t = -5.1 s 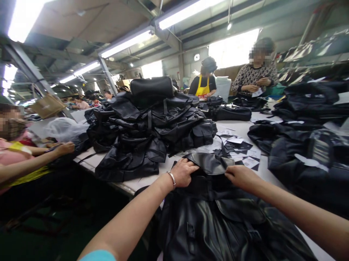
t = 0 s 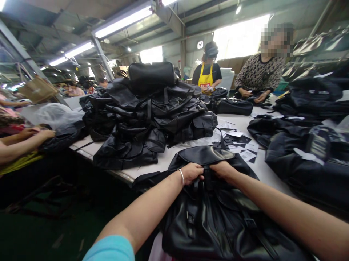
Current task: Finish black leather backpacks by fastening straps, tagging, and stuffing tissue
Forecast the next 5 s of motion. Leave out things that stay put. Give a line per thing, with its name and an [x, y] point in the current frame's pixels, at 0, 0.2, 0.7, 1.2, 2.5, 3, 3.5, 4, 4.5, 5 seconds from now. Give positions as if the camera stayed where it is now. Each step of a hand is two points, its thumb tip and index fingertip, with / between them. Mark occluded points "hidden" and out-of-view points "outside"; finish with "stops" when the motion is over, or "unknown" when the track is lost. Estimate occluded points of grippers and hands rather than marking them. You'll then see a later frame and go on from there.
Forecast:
black leather backpack: [214, 205] [213, 206] [213, 204] [209, 197] [210, 194] [208, 192] [207, 190] [208, 185] [207, 179] [205, 180]
left hand: [210, 172]/[207, 176] [213, 171]/[203, 176] [199, 177]/[197, 178] [178, 158]/[174, 156] [177, 159]/[175, 161] [173, 156]/[173, 151] [182, 163]/[179, 152] [184, 162]/[191, 155] [181, 148]/[186, 151] [184, 149]/[175, 145]

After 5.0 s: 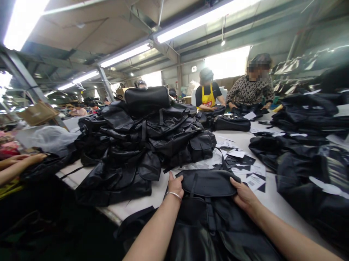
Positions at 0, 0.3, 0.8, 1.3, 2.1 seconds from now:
black leather backpack: [210, 220] [211, 221] [215, 230] [217, 241] [217, 244]
left hand: [182, 176]/[172, 170] [184, 176]/[175, 169] [178, 177]/[178, 169] [184, 188]/[179, 176] [162, 233]/[167, 231]
right hand: [226, 178]/[227, 176] [227, 182]/[228, 179] [240, 179]/[240, 173] [238, 202]/[232, 188] [277, 223]/[271, 218]

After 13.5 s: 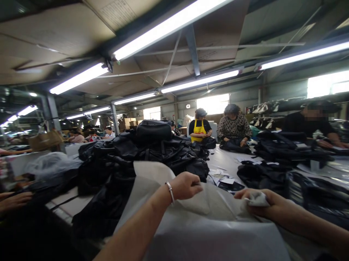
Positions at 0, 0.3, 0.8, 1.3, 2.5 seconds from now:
white tissue paper sheet: [207, 221] [206, 220] [207, 223] [201, 221] [214, 201]
left hand: [202, 191]/[199, 193] [223, 194]/[219, 197] [181, 183]/[181, 185] [202, 195]/[206, 192] [174, 187]/[184, 190]
right hand: [243, 206]/[239, 202] [219, 201]/[213, 186] [228, 209]/[230, 208] [216, 206]/[209, 196] [230, 179]/[229, 175]

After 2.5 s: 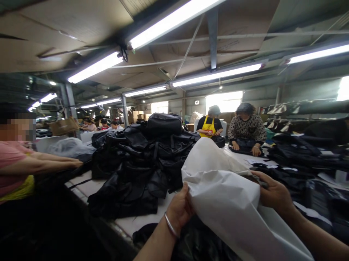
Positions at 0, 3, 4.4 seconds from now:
white tissue paper sheet: [229, 199] [233, 208] [209, 216]
left hand: [187, 180]/[196, 185] [229, 238]/[228, 192] [214, 186]/[208, 182]
right hand: [248, 179]/[246, 174] [239, 159]/[237, 158] [215, 202]/[206, 200]

